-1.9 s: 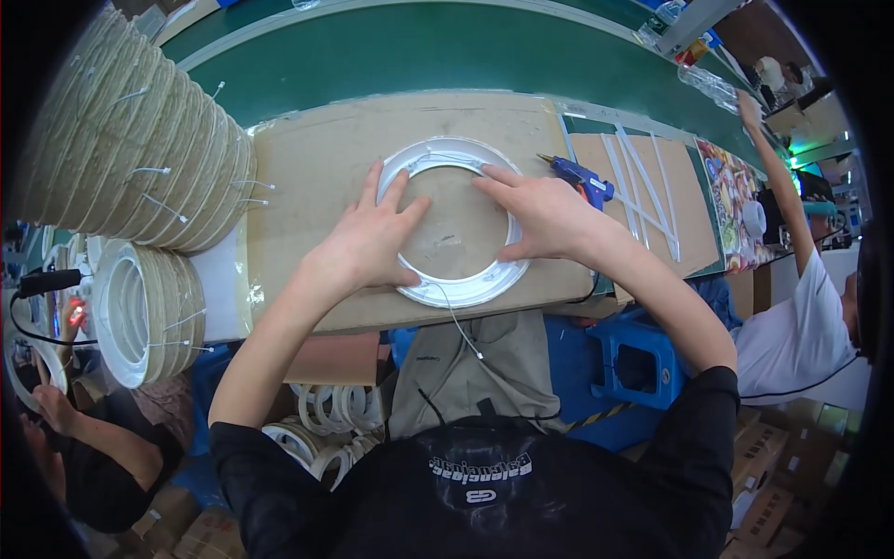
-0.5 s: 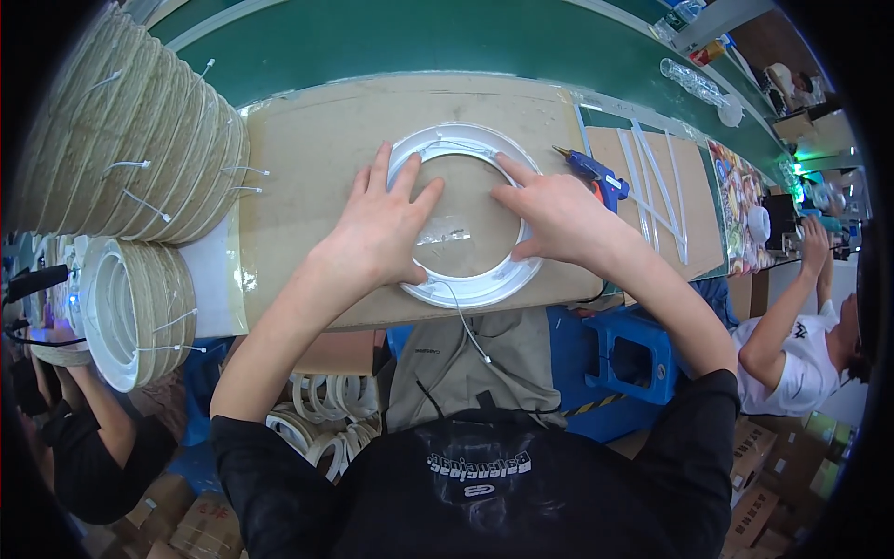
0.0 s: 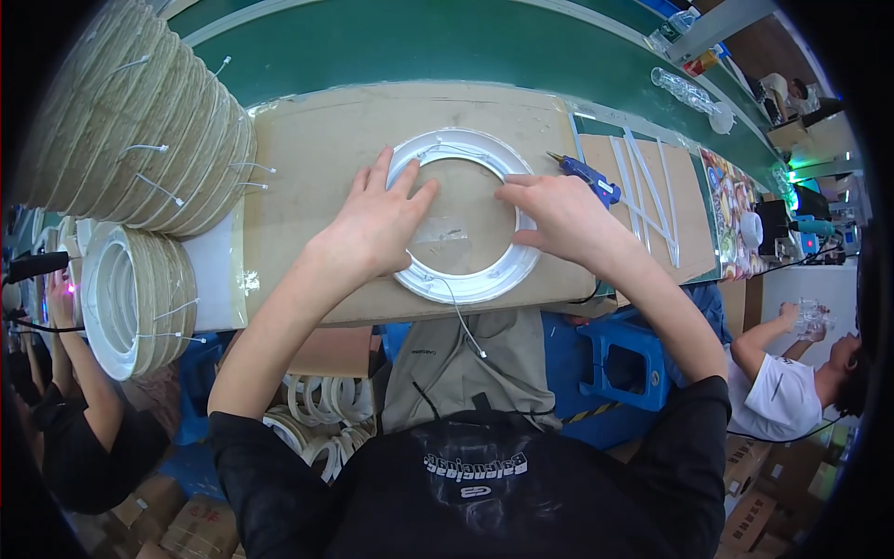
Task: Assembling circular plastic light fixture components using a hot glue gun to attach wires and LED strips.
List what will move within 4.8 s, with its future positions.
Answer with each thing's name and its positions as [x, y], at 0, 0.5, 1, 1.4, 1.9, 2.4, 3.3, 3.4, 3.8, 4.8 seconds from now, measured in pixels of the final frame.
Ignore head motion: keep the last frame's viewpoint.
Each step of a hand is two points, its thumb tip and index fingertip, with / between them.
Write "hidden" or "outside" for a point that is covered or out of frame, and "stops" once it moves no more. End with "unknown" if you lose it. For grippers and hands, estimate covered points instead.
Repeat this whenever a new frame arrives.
blue hot glue gun: [588, 177] [591, 179] [605, 185] [616, 215] [599, 200] [588, 221] [641, 211] [624, 201] [511, 160] [502, 157]
left hand: [394, 242]/[427, 181] [399, 139]/[410, 114] [403, 121]/[413, 120] [402, 128]/[411, 128] [409, 140]/[417, 134] [409, 167]/[423, 136] [405, 164]/[418, 138] [406, 163]/[419, 136] [397, 138]/[416, 127] [397, 130]/[413, 130]
right hand: [519, 230]/[503, 192] [588, 205]/[615, 220] [602, 218]/[611, 219] [616, 222]/[579, 224] [580, 227]/[570, 204] [575, 253]/[554, 230] [608, 252]/[599, 206] [593, 237]/[582, 197] [506, 190]/[494, 171] [494, 182]/[494, 176]

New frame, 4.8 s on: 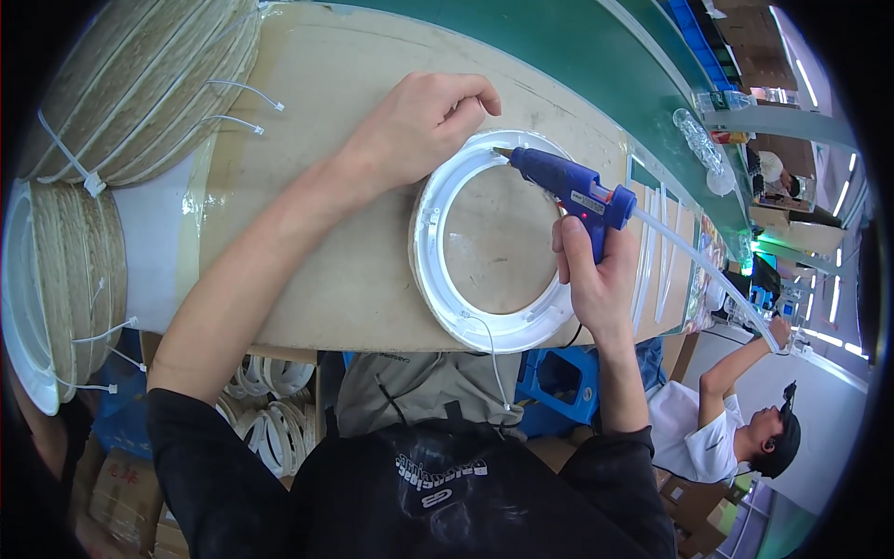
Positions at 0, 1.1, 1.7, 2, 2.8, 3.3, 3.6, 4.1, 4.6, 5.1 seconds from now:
blue hot glue gun: [576, 189] [577, 198] [557, 255] [536, 249] [542, 244] [543, 246] [557, 259] [561, 312] [557, 309] [561, 305]
right hand: [566, 219]/[561, 208] [572, 226]/[565, 221] [560, 286]/[546, 255] [537, 283]/[527, 260] [541, 278]/[533, 260] [543, 279]/[533, 263] [560, 293]/[543, 270] [571, 338]/[555, 324] [568, 337]/[555, 325] [570, 330]/[558, 314]

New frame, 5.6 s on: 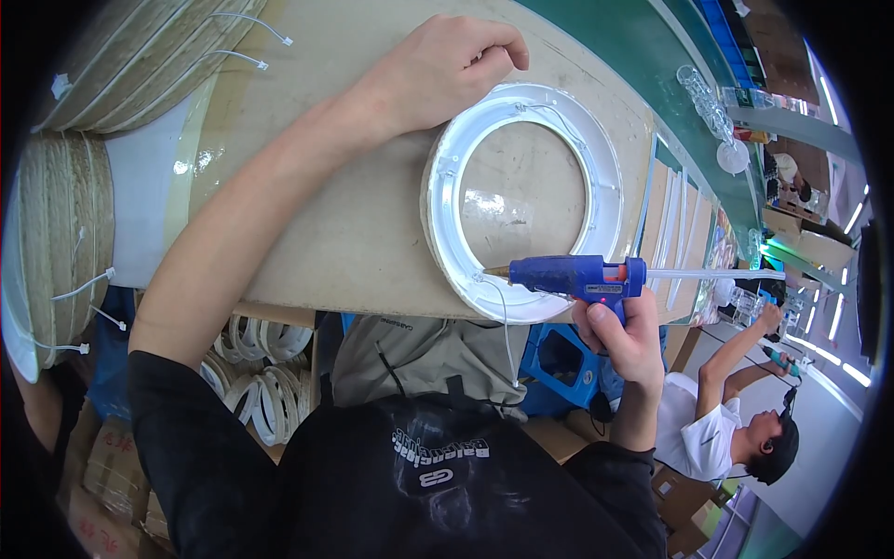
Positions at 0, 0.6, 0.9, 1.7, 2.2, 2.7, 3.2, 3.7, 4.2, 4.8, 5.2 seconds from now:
blue hot glue gun: [581, 278] [628, 330] [618, 327] [620, 329] [617, 331] [618, 331] [616, 330] [655, 282] [650, 273] stops
right hand: [590, 307]/[573, 288] [623, 358]/[615, 336] [611, 356]/[605, 338] [614, 355]/[608, 340] [610, 360]/[609, 342] [609, 359]/[609, 344] [611, 357]/[607, 342] [651, 308]/[637, 294] [648, 296]/[633, 285] [651, 297]/[633, 302] [650, 298]/[632, 294]

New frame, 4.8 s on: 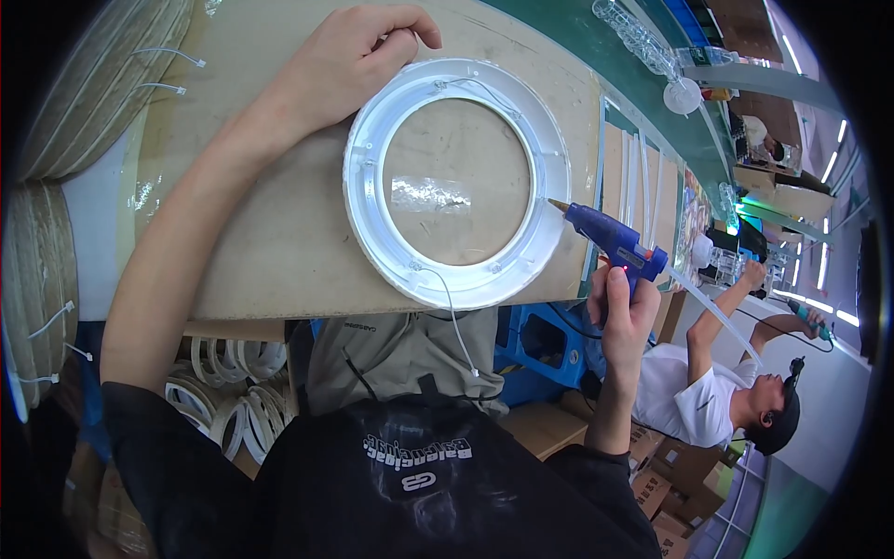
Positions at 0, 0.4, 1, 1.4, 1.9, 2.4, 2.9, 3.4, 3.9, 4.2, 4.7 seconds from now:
blue hot glue gun: [617, 242] [616, 243] [625, 239] [612, 175] [603, 153] [603, 151] [605, 147] [605, 147] [607, 146] [605, 151] [628, 191]
right hand: [618, 265]/[600, 274] [617, 267]/[598, 266] [626, 260]/[608, 246] [619, 195]/[593, 195] [606, 175]/[585, 182] [606, 173]/[588, 185] [606, 170]/[589, 179] [607, 170]/[591, 177] [607, 170]/[593, 180] [606, 173]/[588, 183] [637, 210]/[610, 199]

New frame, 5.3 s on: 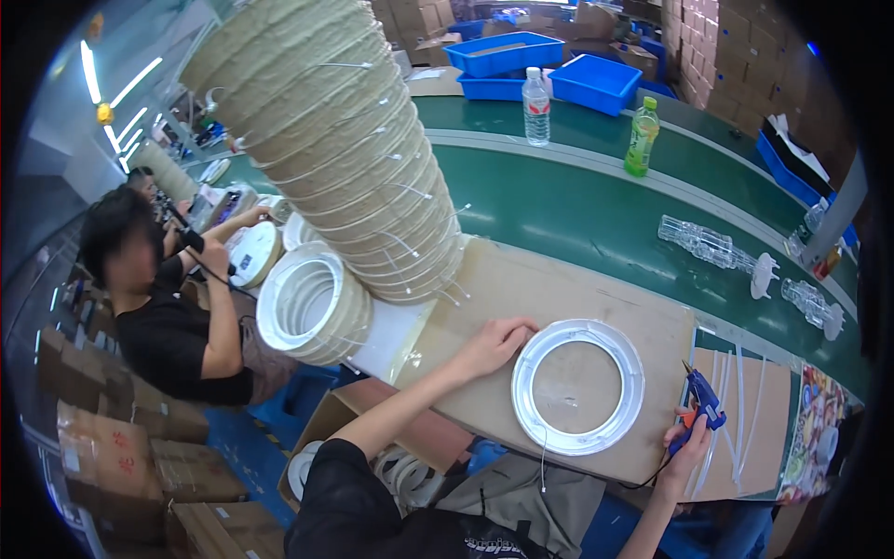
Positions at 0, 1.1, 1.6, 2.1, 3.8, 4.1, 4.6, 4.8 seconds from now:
white ring light housing with wire: [577, 387] [305, 331] [302, 284] [281, 267] stops
blue hot glue gun: [703, 398] [705, 400] [701, 401] [700, 402] [665, 401] stops
bunch of white rings with beige rims: hidden [317, 478] [317, 478] [317, 478] [311, 480] [327, 479] [322, 475] [345, 476]
left hand: [524, 328]/[536, 327] [247, 367]/[261, 355] [259, 315]/[269, 319] [249, 363]/[262, 358] [327, 479]/[311, 472] [337, 476]/[341, 473] [347, 463]/[352, 462] [364, 470]/[373, 473]
right hand: [707, 415]/[696, 402] [704, 403]/[693, 394] [707, 403]/[697, 391] [712, 398]/[703, 387] [745, 385]/[742, 386] [745, 411]/[740, 409] [730, 431]/[727, 423] [733, 454]/[731, 445]

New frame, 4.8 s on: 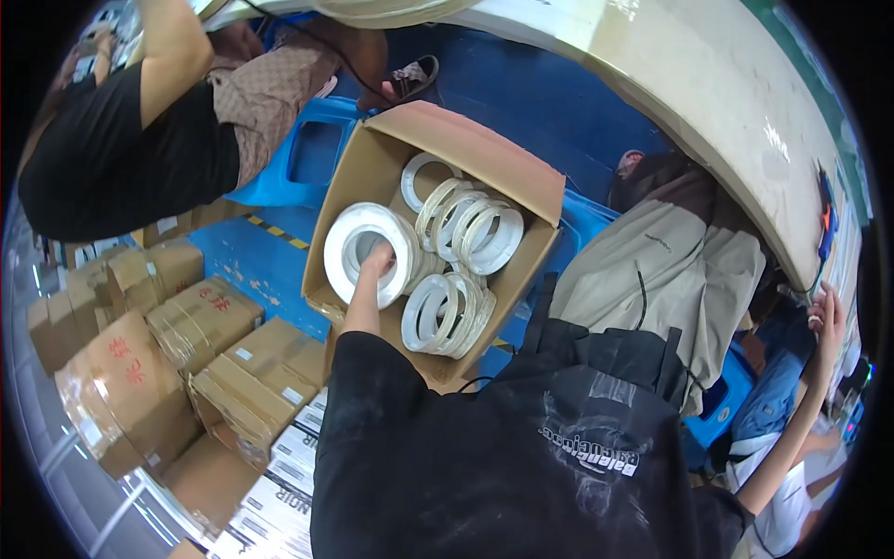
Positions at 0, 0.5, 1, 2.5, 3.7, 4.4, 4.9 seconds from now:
bunch of white rings with beige rims: [373, 254] [360, 259] [363, 259] [579, 282] [716, 9] [762, 22] [763, 27]
left hand: [392, 239]/[402, 241] [363, 258]/[374, 258] [367, 280]/[375, 267] [631, 296]/[638, 259] [714, 16]/[703, 17] [742, 32]/[738, 38] [753, 80]/[753, 40]
right hand: [828, 294]/[822, 282] [808, 295]/[805, 282] [799, 307]/[798, 290] [726, 306]/[721, 289] [726, 258]/[719, 236] [760, 87]/[794, 80] [746, 78]/[782, 71]

